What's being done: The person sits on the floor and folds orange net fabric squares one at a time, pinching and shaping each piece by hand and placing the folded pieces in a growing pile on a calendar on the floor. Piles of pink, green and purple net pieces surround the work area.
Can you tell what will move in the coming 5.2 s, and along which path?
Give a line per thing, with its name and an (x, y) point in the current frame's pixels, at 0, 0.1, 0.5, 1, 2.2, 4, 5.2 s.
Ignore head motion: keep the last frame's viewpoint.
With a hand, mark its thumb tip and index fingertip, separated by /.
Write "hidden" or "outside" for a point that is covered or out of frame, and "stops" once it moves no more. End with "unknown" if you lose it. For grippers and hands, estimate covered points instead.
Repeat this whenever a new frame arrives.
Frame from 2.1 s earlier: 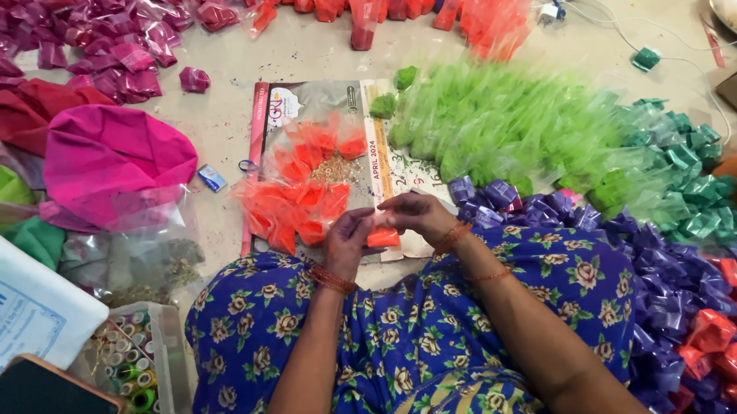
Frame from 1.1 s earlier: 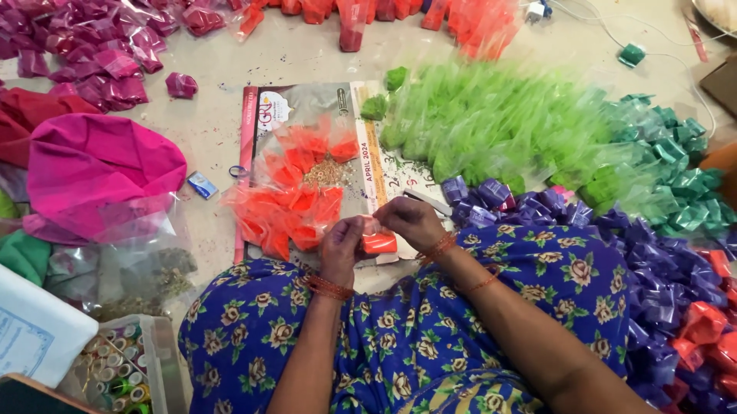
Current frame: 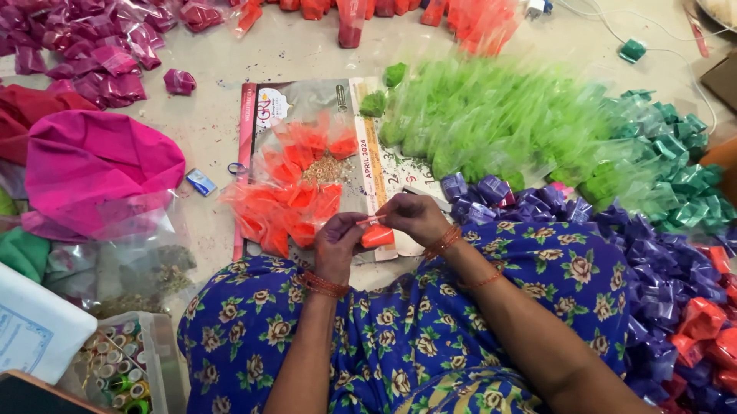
small orange packet in clear plastic: (377, 233) (373, 229) (376, 233) (372, 239) (373, 242) hidden (659, 270)
metal stapler: (428, 200) (428, 200) (428, 200) (428, 200) (386, 227) (441, 211) hidden
left hand: (362, 223)/(363, 217) (358, 222)/(362, 216) (366, 225)/(367, 223) (367, 235)/(367, 230) (370, 236)/(370, 233) (311, 234)/(315, 219) (329, 211)/(323, 199)
right hand: (385, 222)/(381, 216) (385, 220)/(382, 215) (385, 222)/(382, 220) (380, 233)/(380, 232) (381, 241)/(382, 217) (636, 229)/(653, 243) (393, 210)/(389, 209)

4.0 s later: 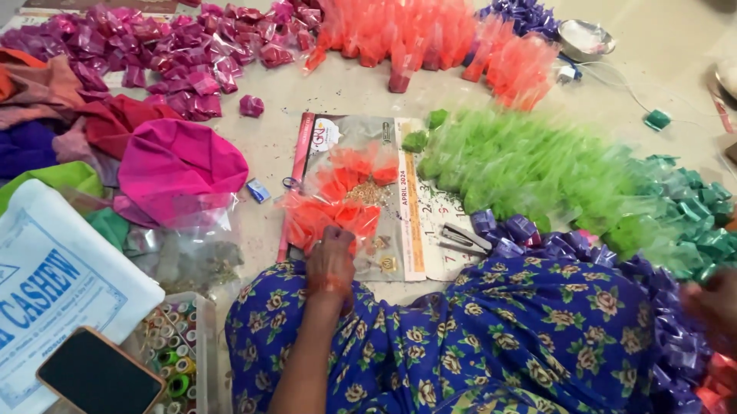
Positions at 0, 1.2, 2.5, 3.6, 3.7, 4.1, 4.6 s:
small orange packet in clear plastic: hidden (418, 240) (389, 231) (390, 254) (392, 253) (394, 256) (401, 253)
left hand: (345, 251)/(350, 238) (364, 230)/(360, 220) (340, 246)/(353, 239) (386, 245)/(390, 231) (386, 244)/(389, 229) (386, 243)/(392, 227) (391, 247)/(392, 224)
right hand: (663, 276)/(681, 291) (422, 234)/(417, 232) (402, 233)/(396, 234) (410, 233)/(409, 233) (409, 228)/(407, 226) (414, 234)/(406, 227) (417, 235)/(411, 227)

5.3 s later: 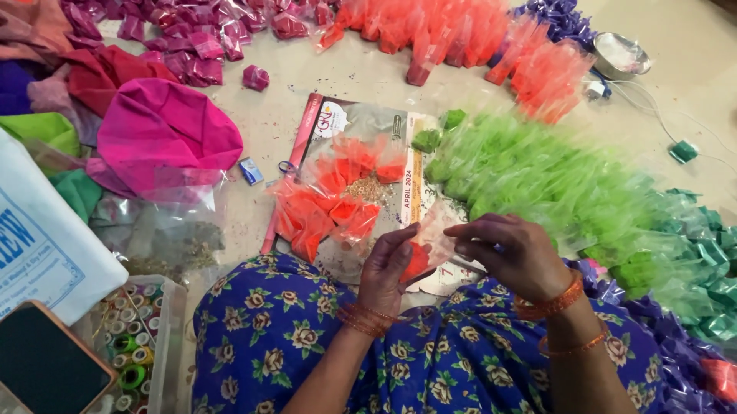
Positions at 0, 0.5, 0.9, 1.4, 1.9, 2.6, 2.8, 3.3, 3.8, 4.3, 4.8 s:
small orange packet in clear plastic: (418, 255) (433, 265) (452, 279) (453, 282) (448, 283) (450, 282) (448, 282) (421, 250) (427, 264) (434, 274) (446, 289)
left hand: (403, 247)/(411, 234) (419, 250)/(428, 239) (438, 257)/(443, 252) (441, 264)/(441, 258) (443, 262)/(445, 251) (438, 267)/(428, 249) (443, 264)/(437, 254) (403, 237)/(407, 236) (410, 241)/(418, 229) (402, 242)/(416, 225) (430, 256)/(451, 257)
right hand: (460, 252)/(448, 235) (462, 243)/(462, 236) (461, 245)/(466, 226) (458, 246)/(464, 240) (449, 236)/(455, 228) (456, 226)/(462, 218) (452, 229)/(458, 223) (456, 232)/(462, 217) (448, 244)/(455, 225) (457, 243)/(455, 220) (470, 226)/(474, 203)

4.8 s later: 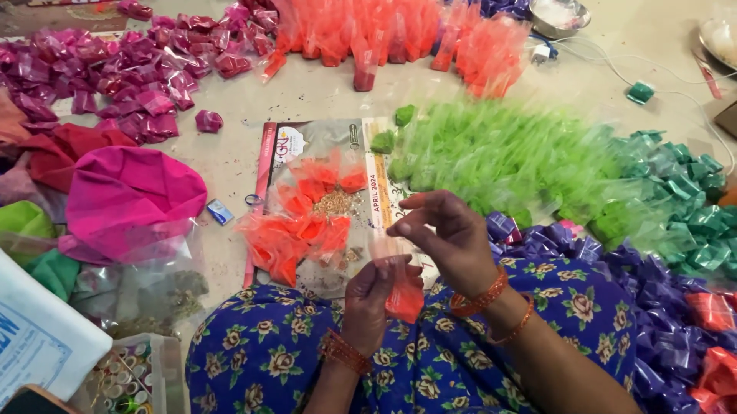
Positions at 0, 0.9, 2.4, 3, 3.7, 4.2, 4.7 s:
small orange packet in clear plastic: (401, 293) (402, 296) (377, 271) (372, 270) (379, 265) stops
left hand: (383, 264)/(406, 259) (379, 263)/(402, 255) (359, 256)/(363, 249) (362, 259)/(358, 252) (371, 259)/(369, 256) (376, 269)/(372, 264) (369, 274)/(372, 264)
right hand: (405, 230)/(405, 206) (400, 237)/(401, 238) (398, 248)/(399, 234) (382, 272)/(382, 255) (391, 258)/(393, 249) (391, 266)/(389, 257) (392, 270)/(392, 263)

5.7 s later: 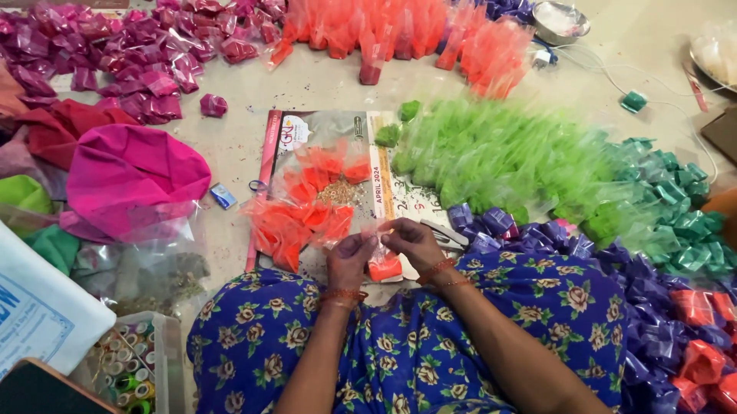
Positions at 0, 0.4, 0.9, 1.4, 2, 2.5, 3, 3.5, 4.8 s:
left hand: (373, 240)/(374, 238) (356, 236)/(366, 230) (372, 237)/(375, 237) (376, 240)/(376, 239) (367, 240)/(365, 235) (366, 241)/(364, 235) (365, 241)/(367, 236) (368, 243)/(369, 242) (369, 257)/(369, 254)
right hand: (386, 238)/(383, 233) (393, 235)/(388, 234) (390, 234)/(383, 234) (388, 237)/(379, 231) (387, 239)/(384, 232) (389, 235)/(388, 234) (388, 240)/(386, 235) (394, 243)/(386, 241) (416, 248)/(424, 225)

